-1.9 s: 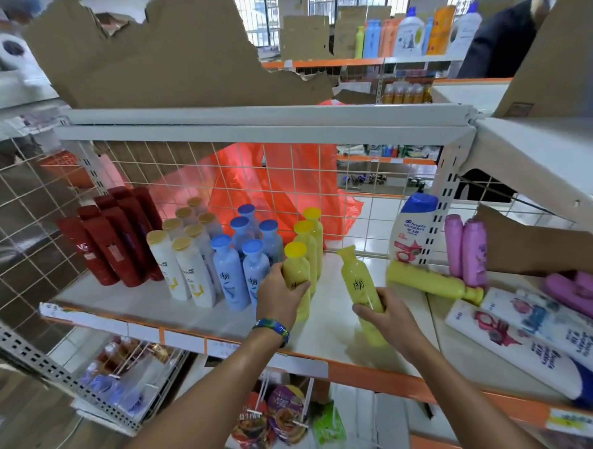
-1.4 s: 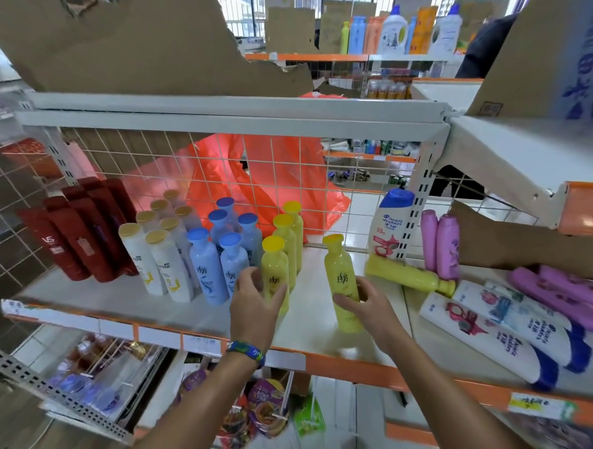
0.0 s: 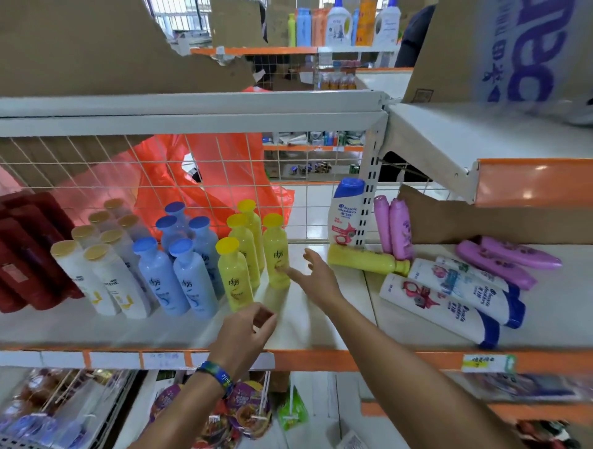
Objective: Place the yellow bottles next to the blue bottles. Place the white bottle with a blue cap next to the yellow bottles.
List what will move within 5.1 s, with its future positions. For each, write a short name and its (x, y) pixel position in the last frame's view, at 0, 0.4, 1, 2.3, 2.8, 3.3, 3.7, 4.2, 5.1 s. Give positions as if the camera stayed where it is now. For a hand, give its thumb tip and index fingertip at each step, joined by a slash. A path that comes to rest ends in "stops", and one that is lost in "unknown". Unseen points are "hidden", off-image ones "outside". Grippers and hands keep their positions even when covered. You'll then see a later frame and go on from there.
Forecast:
yellow bottle: (366, 261) (366, 261) (366, 261) (376, 265) (371, 264) (342, 259) (295, 266) (279, 270) (263, 272)
white blue-capped bottle with red design: (438, 309) (438, 309) (438, 309) (505, 287) (503, 293) (437, 270) (399, 267) (387, 267) (392, 265)
left hand: (276, 314)/(273, 316) (289, 311)/(290, 311) (320, 323)/(320, 319) (362, 268)/(362, 255) (367, 275)/(364, 251) (346, 279)/(333, 266) (308, 281)/(293, 270) (300, 289)/(279, 285) (287, 288)/(258, 291)
right hand: (284, 267)/(307, 247) (314, 277)/(335, 257) (429, 309)/(455, 304) (505, 293)/(534, 274) (458, 316)/(477, 299) (404, 295)/(413, 284) (368, 292)/(378, 275) (359, 292)/(368, 273) (359, 291)/(372, 272)

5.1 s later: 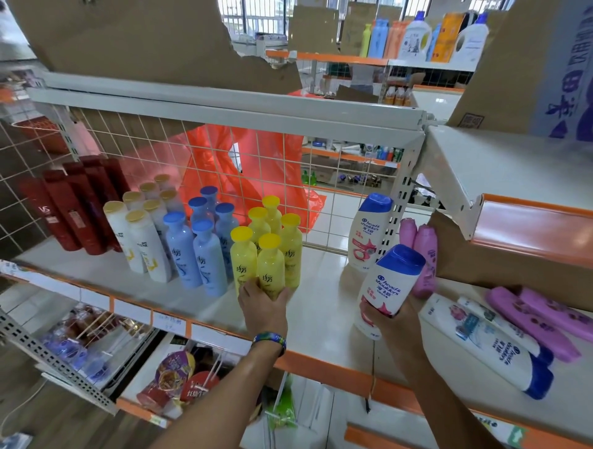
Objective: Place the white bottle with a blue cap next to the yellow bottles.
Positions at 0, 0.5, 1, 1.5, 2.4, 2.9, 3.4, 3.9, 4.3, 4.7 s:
yellow bottle: (291, 250) (291, 250) (288, 251) (281, 250) (273, 219) stops
white blue-capped bottle with red design: (388, 289) (368, 277) (357, 265) (349, 269) (318, 239) (307, 221) (310, 221) (319, 218) stops
left hand: (290, 288)/(262, 284) (285, 222)/(284, 211) (298, 229)/(300, 205) (286, 226)/(293, 212) (293, 216)/(296, 200) (283, 217)/(284, 201) (279, 215)/(281, 197) (330, 231)/(334, 205) (344, 240)/(346, 215) (323, 232)/(327, 211)
right hand: (359, 309)/(377, 293) (344, 295)/(358, 279) (339, 289)/(354, 272) (339, 296)/(354, 279) (316, 276)/(330, 259) (313, 264)/(322, 248) (313, 266)/(321, 247) (331, 278)/(356, 263) (379, 230)/(392, 211) (364, 208)/(379, 192)

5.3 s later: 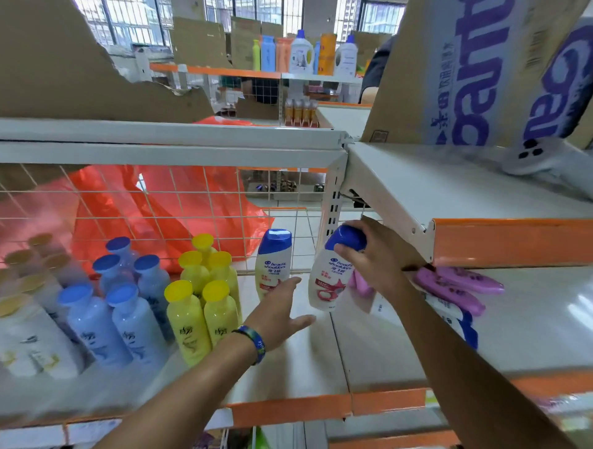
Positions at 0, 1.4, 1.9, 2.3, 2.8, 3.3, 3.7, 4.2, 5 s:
white blue-capped bottle with red design: (335, 268) (322, 313) (317, 308) (290, 300) (269, 292) (237, 288) (235, 306) (258, 306) (293, 324)
white blue-capped bottle with teal design: (454, 321) (411, 322) (402, 302) (353, 298) (348, 298) (291, 293) (279, 283) (279, 264) (279, 264)
left hand: (316, 315)/(301, 276) (329, 338)/(322, 313) (332, 335)/(321, 312) (306, 324)/(295, 297) (287, 313)/(272, 286) (254, 310)/(242, 285) (254, 329)/(238, 298) (274, 324)/(258, 289) (292, 317)/(287, 286)
right hand: (335, 246)/(342, 227) (413, 361)/(436, 340) (409, 304)/(430, 288) (342, 292)/(355, 271) (331, 328)/(339, 300) (281, 325)/(296, 302) (266, 316)/(282, 295) (291, 355)/(298, 336) (286, 360)/(288, 330)

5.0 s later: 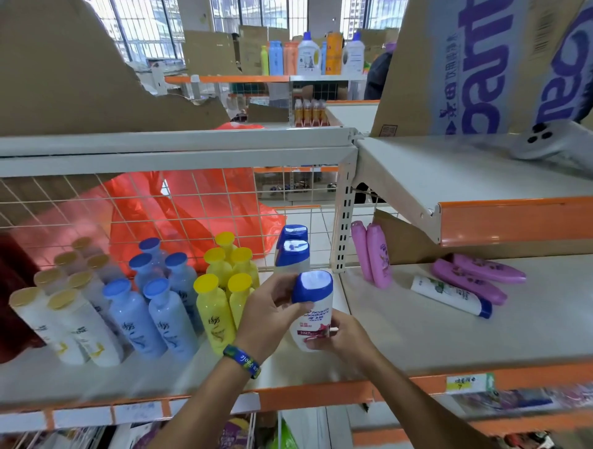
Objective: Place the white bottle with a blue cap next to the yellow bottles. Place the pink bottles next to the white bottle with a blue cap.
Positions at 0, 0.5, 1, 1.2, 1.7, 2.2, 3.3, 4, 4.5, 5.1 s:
white blue-capped bottle with red design: (311, 310) (295, 304) (290, 304) (291, 303) (290, 301) (285, 290) (287, 304) stops
pink bottle: (378, 256) (378, 256) (378, 256) (378, 256) (378, 256) (378, 256) (378, 256) (378, 256) (377, 252) (425, 267)
pink bottle: (361, 250) (361, 250) (361, 250) (361, 250) (361, 250) (361, 250) (361, 250) (361, 250) (361, 250) (371, 265)
left hand: (310, 304)/(304, 275) (287, 299)/(283, 294) (286, 301)/(281, 296) (289, 301)/(282, 294) (295, 303)/(291, 296) (324, 316)/(323, 308) (433, 327)/(397, 280) (405, 296)/(369, 262) (386, 291)/(356, 261) (374, 280)/(363, 294)
right hand: (306, 347)/(307, 320) (290, 342)/(298, 315) (282, 343)/(290, 312) (283, 342)/(291, 312) (282, 341)/(291, 313) (288, 337)/(291, 320) (432, 329)/(451, 303) (399, 283)/(412, 261) (370, 267)/(388, 248) (412, 288)/(431, 273)

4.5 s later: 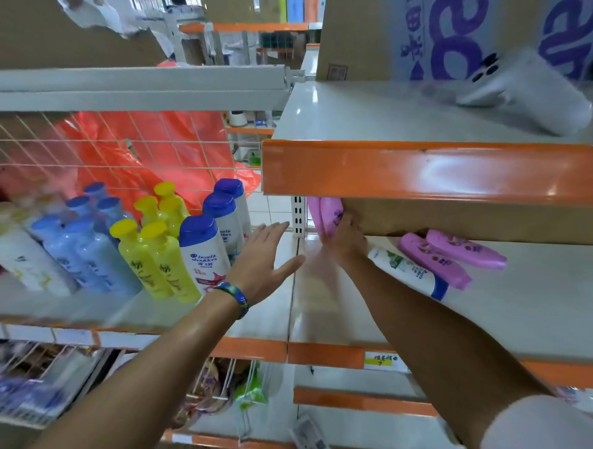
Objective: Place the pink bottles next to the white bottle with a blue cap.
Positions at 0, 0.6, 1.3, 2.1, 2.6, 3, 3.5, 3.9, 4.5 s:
pink bottle: (333, 218) (374, 237) (397, 267) (337, 273) (319, 257) (312, 255) (294, 250) (274, 242) (265, 232)
pink bottle: (316, 216) (323, 231) (324, 243) (273, 263) (269, 270) (268, 273) (255, 280) (249, 286) (245, 291)
left hand: (303, 255)/(286, 222) (319, 246)/(304, 259) (331, 240)/(330, 241) (284, 252)/(282, 253) (280, 263)/(277, 264) (280, 271)/(277, 267) (262, 288)/(262, 273) (257, 295)/(254, 275) (254, 301)/(251, 285)
right hand: (321, 233)/(347, 215) (355, 259)/(382, 245) (384, 281)/(392, 266) (323, 277)/(335, 257) (315, 271)/(331, 252) (314, 274)/(324, 253) (299, 273)/(306, 258) (283, 266)/(290, 254) (279, 255)/(282, 243)

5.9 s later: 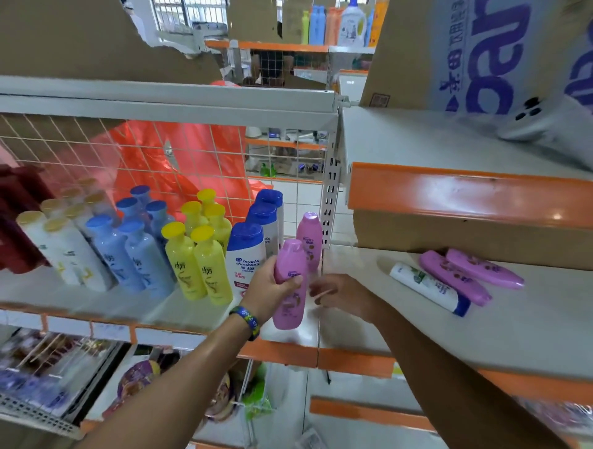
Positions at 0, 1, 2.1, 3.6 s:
pink bottle: (290, 283) (323, 266) (302, 257) (318, 257)
left hand: (303, 278)/(296, 262) (287, 272)/(297, 264) (288, 277)/(295, 276) (423, 279)/(424, 262)
right hand: (324, 303)/(312, 290) (312, 294)/(322, 277) (296, 281)/(302, 271) (463, 291)/(475, 275)

